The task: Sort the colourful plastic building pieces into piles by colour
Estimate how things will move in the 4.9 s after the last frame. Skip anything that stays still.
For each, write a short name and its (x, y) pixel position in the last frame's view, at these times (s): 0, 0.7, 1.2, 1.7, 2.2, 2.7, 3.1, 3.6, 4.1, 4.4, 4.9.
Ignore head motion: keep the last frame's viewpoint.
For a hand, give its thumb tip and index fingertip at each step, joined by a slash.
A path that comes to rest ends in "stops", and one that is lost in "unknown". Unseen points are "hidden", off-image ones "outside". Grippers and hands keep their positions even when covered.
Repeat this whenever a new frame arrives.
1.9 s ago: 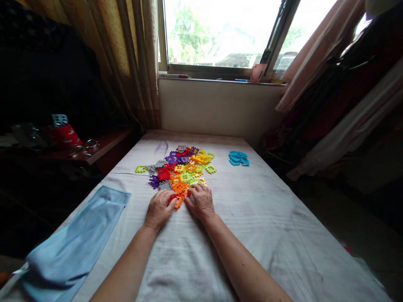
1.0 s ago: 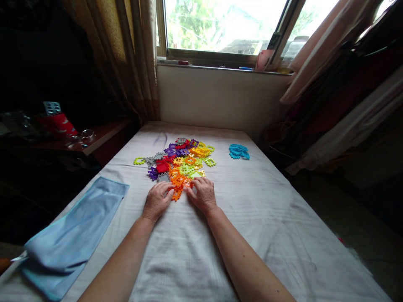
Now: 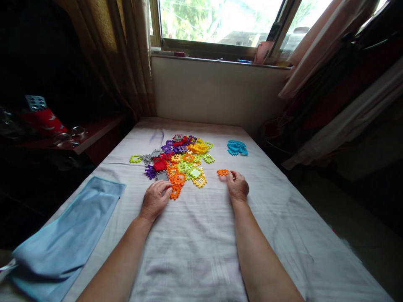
orange plastic building piece: (175, 192) (175, 192) (176, 189) (230, 168) (229, 173) (228, 175) (228, 175) hidden hidden hidden hidden
orange plastic building piece: hidden hidden (179, 179) (179, 179) (179, 179) (179, 179) (186, 179) (223, 173) (226, 175) (226, 175) hidden
orange plastic building piece: hidden hidden hidden hidden hidden (175, 185) (175, 185) (175, 185) (177, 183) (179, 186) (228, 169)
left hand: (170, 189)/(172, 187) (167, 188)/(168, 187) (169, 187)/(169, 185) (170, 187)/(170, 184) (168, 189)/(170, 183) (161, 188)/(163, 180) (168, 188)/(169, 180) (172, 192)/(174, 190) (174, 189)/(175, 189) (175, 189)/(177, 188) (173, 189)/(174, 178)
right hand: (230, 174)/(229, 172) (175, 199)/(179, 190) (181, 194)/(177, 188) (236, 172)/(234, 170) (236, 179)/(231, 173) (180, 185)/(181, 177) (187, 180)/(184, 179) (226, 174)/(226, 169) (208, 176)/(205, 173) (183, 188)/(180, 185) (232, 169)/(233, 167)

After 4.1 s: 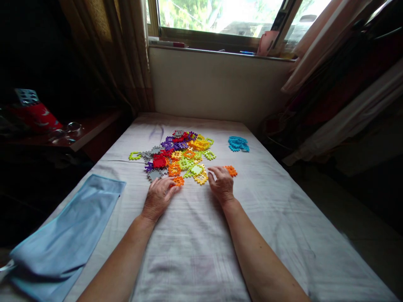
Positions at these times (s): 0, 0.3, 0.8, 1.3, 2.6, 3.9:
orange plastic building piece: (178, 180) (181, 183) (230, 165) (232, 168) hidden hidden
orange plastic building piece: hidden (174, 169) (174, 169) (174, 169) (174, 169) (210, 157)
left hand: (175, 187)/(176, 186) (177, 187)/(178, 186) (175, 187)/(175, 175) (174, 186)/(176, 177) (153, 179)/(156, 174) (147, 158)/(147, 156)
right hand: (210, 173)/(206, 170) (185, 185)/(181, 182) (234, 166)/(235, 164) (238, 169)/(237, 168) (211, 171)/(207, 168) (209, 162)/(211, 158)

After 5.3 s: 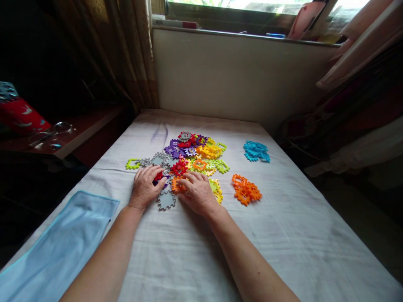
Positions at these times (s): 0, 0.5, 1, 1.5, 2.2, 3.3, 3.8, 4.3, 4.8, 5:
orange plastic building piece: (179, 185) (207, 169) (242, 181) (243, 181) hidden hidden hidden hidden hidden hidden
orange plastic building piece: hidden hidden hidden hidden hidden (239, 170) (246, 178) (247, 178) hidden hidden
orange plastic frame piece: hidden hidden (199, 165) (199, 165) (199, 165) (199, 165) (199, 165) (198, 166) (195, 174) (196, 173)
left hand: (164, 177)/(164, 171) (164, 176)/(165, 170) (177, 183)/(179, 172) (174, 179)/(172, 176) (178, 182)/(177, 172) (173, 179)/(175, 176) stops
right hand: (178, 193)/(177, 183) (214, 168)/(211, 167) (253, 173)/(249, 173) (187, 185)/(186, 176) (180, 188)/(181, 181) (246, 174)/(243, 172) (254, 179)/(252, 179) (192, 180)/(192, 171) (194, 180)/(194, 178) (198, 178)/(197, 178)

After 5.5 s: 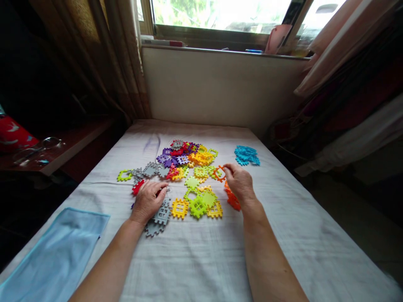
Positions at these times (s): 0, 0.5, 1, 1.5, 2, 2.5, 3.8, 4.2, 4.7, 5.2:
orange plastic frame piece: (219, 174) (239, 181) hidden hidden hidden hidden hidden hidden hidden hidden
orange plastic frame piece: hidden hidden hidden (173, 179) (179, 179) (193, 180) (237, 180) hidden hidden hidden
orange plastic building piece: hidden hidden hidden hidden hidden hidden hidden (191, 157) (184, 160) (195, 178)
left hand: (165, 188)/(168, 187) (166, 188)/(168, 187) (181, 179)/(182, 167) (175, 193)/(174, 195) (180, 182)/(177, 185) (187, 185)/(188, 185) (188, 172)/(188, 169) (192, 158)/(189, 158) (180, 160)/(180, 160) (186, 177)/(184, 182)
right hand: (226, 169)/(222, 168) (248, 176)/(245, 174) (219, 173)/(216, 171) (217, 174)/(214, 173) (213, 177)/(211, 175) (201, 186)/(194, 178) (242, 173)/(241, 170) (237, 173)/(235, 170) (232, 172)/(230, 170) (210, 179)/(209, 166)

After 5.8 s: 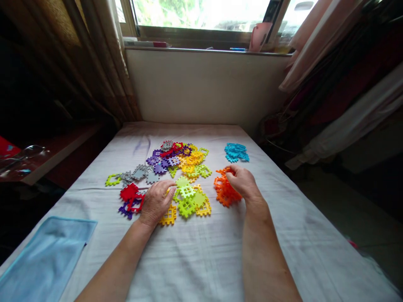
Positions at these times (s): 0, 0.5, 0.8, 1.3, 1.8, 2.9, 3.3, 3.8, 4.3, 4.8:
pile of orange building pieces: (227, 189) (227, 189) (228, 181) (234, 182) (252, 171) (262, 173) stops
lime green window piece: (187, 207) (187, 207) (187, 207) (187, 207) (187, 207) (187, 207) (187, 207) (180, 212) (187, 218) (187, 218)
left hand: (173, 188)/(175, 186) (171, 189)/(174, 188) (171, 189)/(174, 188) (171, 190)/(174, 189) (172, 190)/(174, 190) (172, 190)/(175, 190) (159, 180)/(164, 178) (148, 195)/(144, 186) unknown
right hand: (228, 174)/(223, 171) (212, 189)/(212, 177) (215, 185)/(216, 181) (219, 187)/(221, 182) (240, 172)/(241, 172) (241, 169)/(241, 165) (195, 193)/(195, 182) (177, 205)/(178, 193) (208, 191)/(204, 188) (208, 192)/(203, 189)

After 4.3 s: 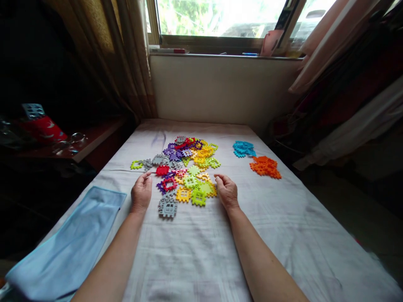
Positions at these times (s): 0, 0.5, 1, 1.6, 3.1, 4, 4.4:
lime green window piece: (198, 198) (198, 198) (198, 198) (198, 198) (197, 193) (189, 178) (189, 178)
right hand: (218, 177)/(213, 176) (217, 177)/(212, 176) (215, 178)/(210, 177) (215, 176)/(211, 176) (199, 198)/(199, 188) (227, 171)/(225, 170) (199, 194)/(197, 180)

